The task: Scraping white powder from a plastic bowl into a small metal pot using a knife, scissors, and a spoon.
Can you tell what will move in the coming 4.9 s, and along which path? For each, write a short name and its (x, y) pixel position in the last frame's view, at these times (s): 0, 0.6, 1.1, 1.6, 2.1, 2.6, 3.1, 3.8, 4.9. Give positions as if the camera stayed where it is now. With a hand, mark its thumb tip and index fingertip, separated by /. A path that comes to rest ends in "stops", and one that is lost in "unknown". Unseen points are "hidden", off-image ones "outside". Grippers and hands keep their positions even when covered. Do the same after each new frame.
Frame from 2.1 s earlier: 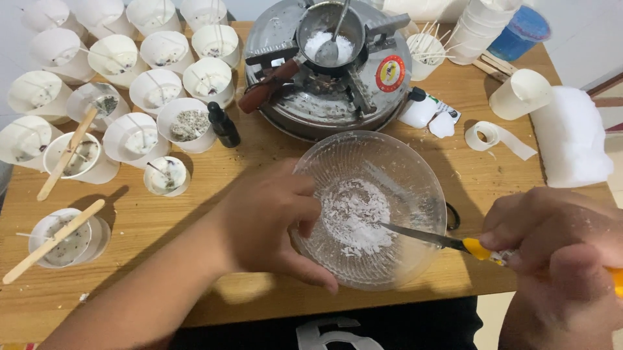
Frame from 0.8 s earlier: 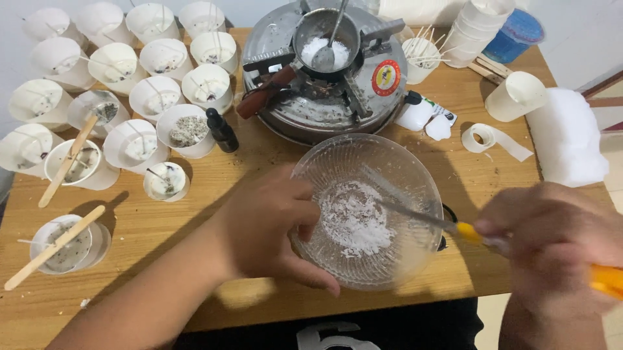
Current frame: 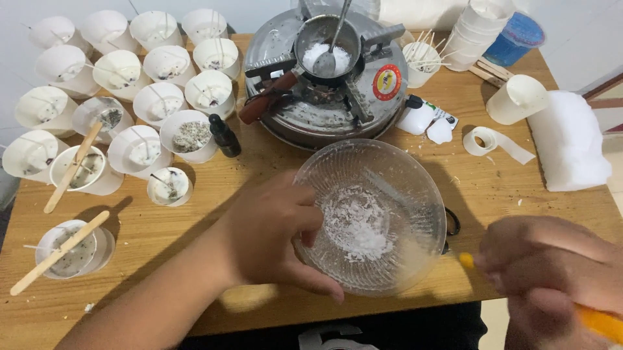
yellow-handled knife: (471, 262) (478, 269) (479, 265) (466, 257) (454, 266) (468, 278) (489, 261) (487, 275) (443, 264)
right hand: (544, 280)/(502, 295) (579, 270)/(518, 287) (603, 267)/(521, 280) (587, 272)/(509, 278) (593, 292)/(495, 282) (560, 270)/(514, 298) outside/(541, 278) (562, 273)/(526, 293) (516, 279)/(486, 286)

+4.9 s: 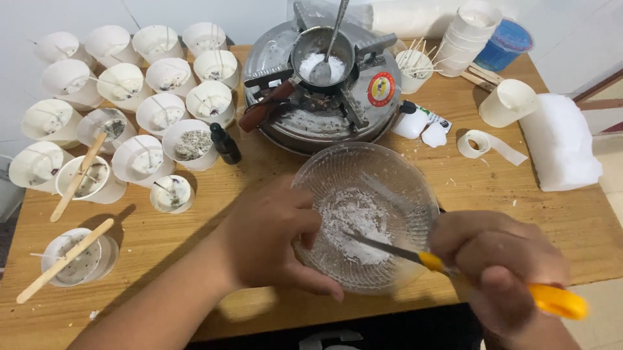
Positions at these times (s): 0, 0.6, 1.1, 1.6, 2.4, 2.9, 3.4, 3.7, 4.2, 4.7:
yellow-handled knife: (435, 262) (477, 251) (461, 244) (484, 263) (464, 261) (452, 251) (511, 242) (451, 260) (435, 278) (419, 284)
right hand: (502, 273)/(478, 283) (578, 255)/(529, 266) (557, 248)/(515, 263) (562, 257)/(528, 277) (506, 263)/(526, 279) (543, 253)/(505, 266) (588, 235)/(577, 242) (547, 283)/(490, 286) (482, 308)/(471, 307) (445, 320)/(445, 314)

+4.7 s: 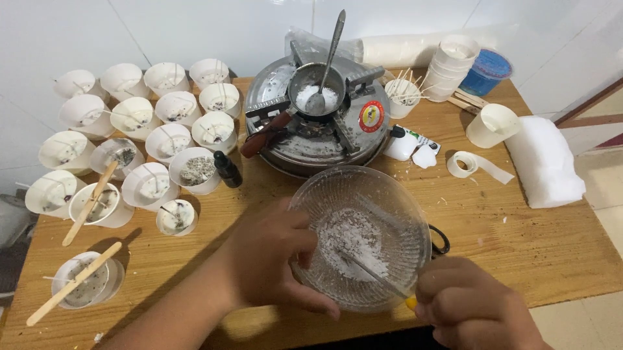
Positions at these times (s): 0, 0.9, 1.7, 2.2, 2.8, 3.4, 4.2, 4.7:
yellow-handled knife: (412, 302) (426, 290) (436, 278) (432, 277) (472, 257) (479, 230) (462, 224) (476, 215)
right hand: (436, 337)/(438, 332) (494, 313)/(458, 311) (503, 298)/(464, 295) (505, 292)/(463, 293) (524, 236)/(502, 267) (548, 207)/(506, 228) (519, 192)/(490, 226) (541, 196)/(509, 216)

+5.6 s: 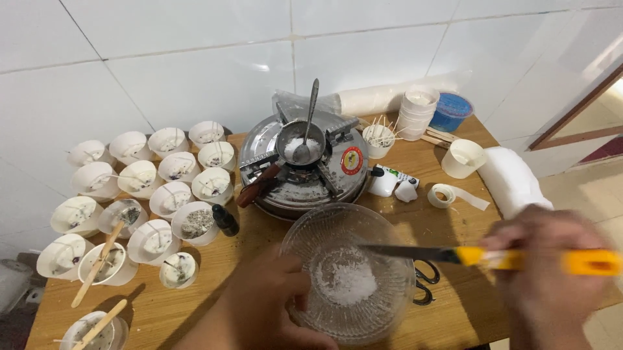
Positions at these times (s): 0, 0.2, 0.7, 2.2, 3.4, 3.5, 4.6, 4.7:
yellow-handled knife: (473, 256) (499, 215) (435, 249) (436, 258) hidden hidden hidden hidden
black-handled scissors: (422, 281) (422, 281) (422, 281) (465, 280) (341, 250) (343, 246) (364, 271) (361, 274)
left hand: (333, 349)/(297, 309) outside/(296, 309) outside/(296, 305) (312, 344)/(288, 298) (314, 339)/(294, 300) (313, 339)/(295, 300) (315, 318)/(295, 299) (316, 317)/(295, 298)
right hand: (539, 229)/(515, 243) (528, 232)/(521, 241) (429, 298)/(432, 269) (529, 239)/(507, 254) (393, 254)/(349, 230) (374, 253)/(349, 226) (380, 273)/(352, 226) (376, 280)/(347, 232)

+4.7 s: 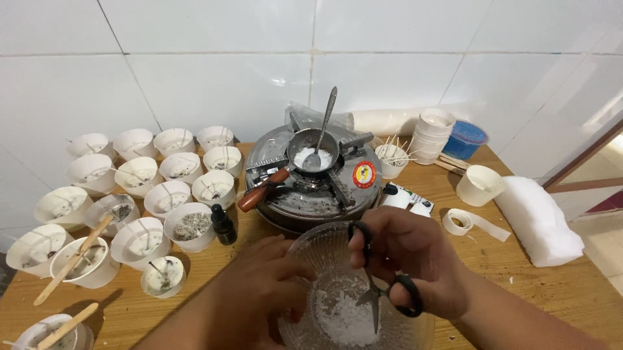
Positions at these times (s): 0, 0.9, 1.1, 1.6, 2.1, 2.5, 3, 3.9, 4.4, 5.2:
black-handled scissors: (377, 289) (367, 293) (375, 288) (368, 290) (369, 290) (370, 288) (361, 289) (358, 288) (354, 288) (372, 283)
left hand: (315, 345)/(292, 319) outside/(289, 317) outside/(290, 318) outside/(290, 316) outside/(289, 319) outside/(292, 317) outside/(292, 319) outside/(294, 319) outside/(293, 320) outside/(291, 321)
right hand: (398, 295)/(359, 242) (375, 311)/(354, 273) (376, 292)/(365, 276) (387, 301)/(361, 263) (369, 288)/(365, 278) (376, 293)/(367, 273) (382, 295)/(363, 262) (377, 293)/(363, 270) (376, 299)/(361, 262) (370, 280)/(372, 269)

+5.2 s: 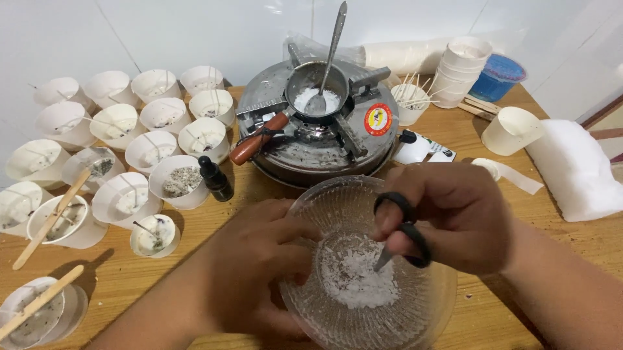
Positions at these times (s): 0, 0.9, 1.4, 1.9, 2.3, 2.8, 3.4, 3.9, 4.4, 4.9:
black-handled scissors: (393, 245) (386, 244) (383, 244) (397, 239) (391, 242) (382, 245) (390, 254) (392, 258) (388, 257) (375, 269)
right hand: (391, 242)/(392, 228) (387, 252)/(377, 228) (407, 258)/(380, 216) (405, 246)/(396, 220) (418, 253)/(389, 211) (392, 255)/(386, 230) (396, 255)/(390, 237) (421, 271)/(383, 227) (399, 262)/(391, 238) (415, 286)/(379, 234)

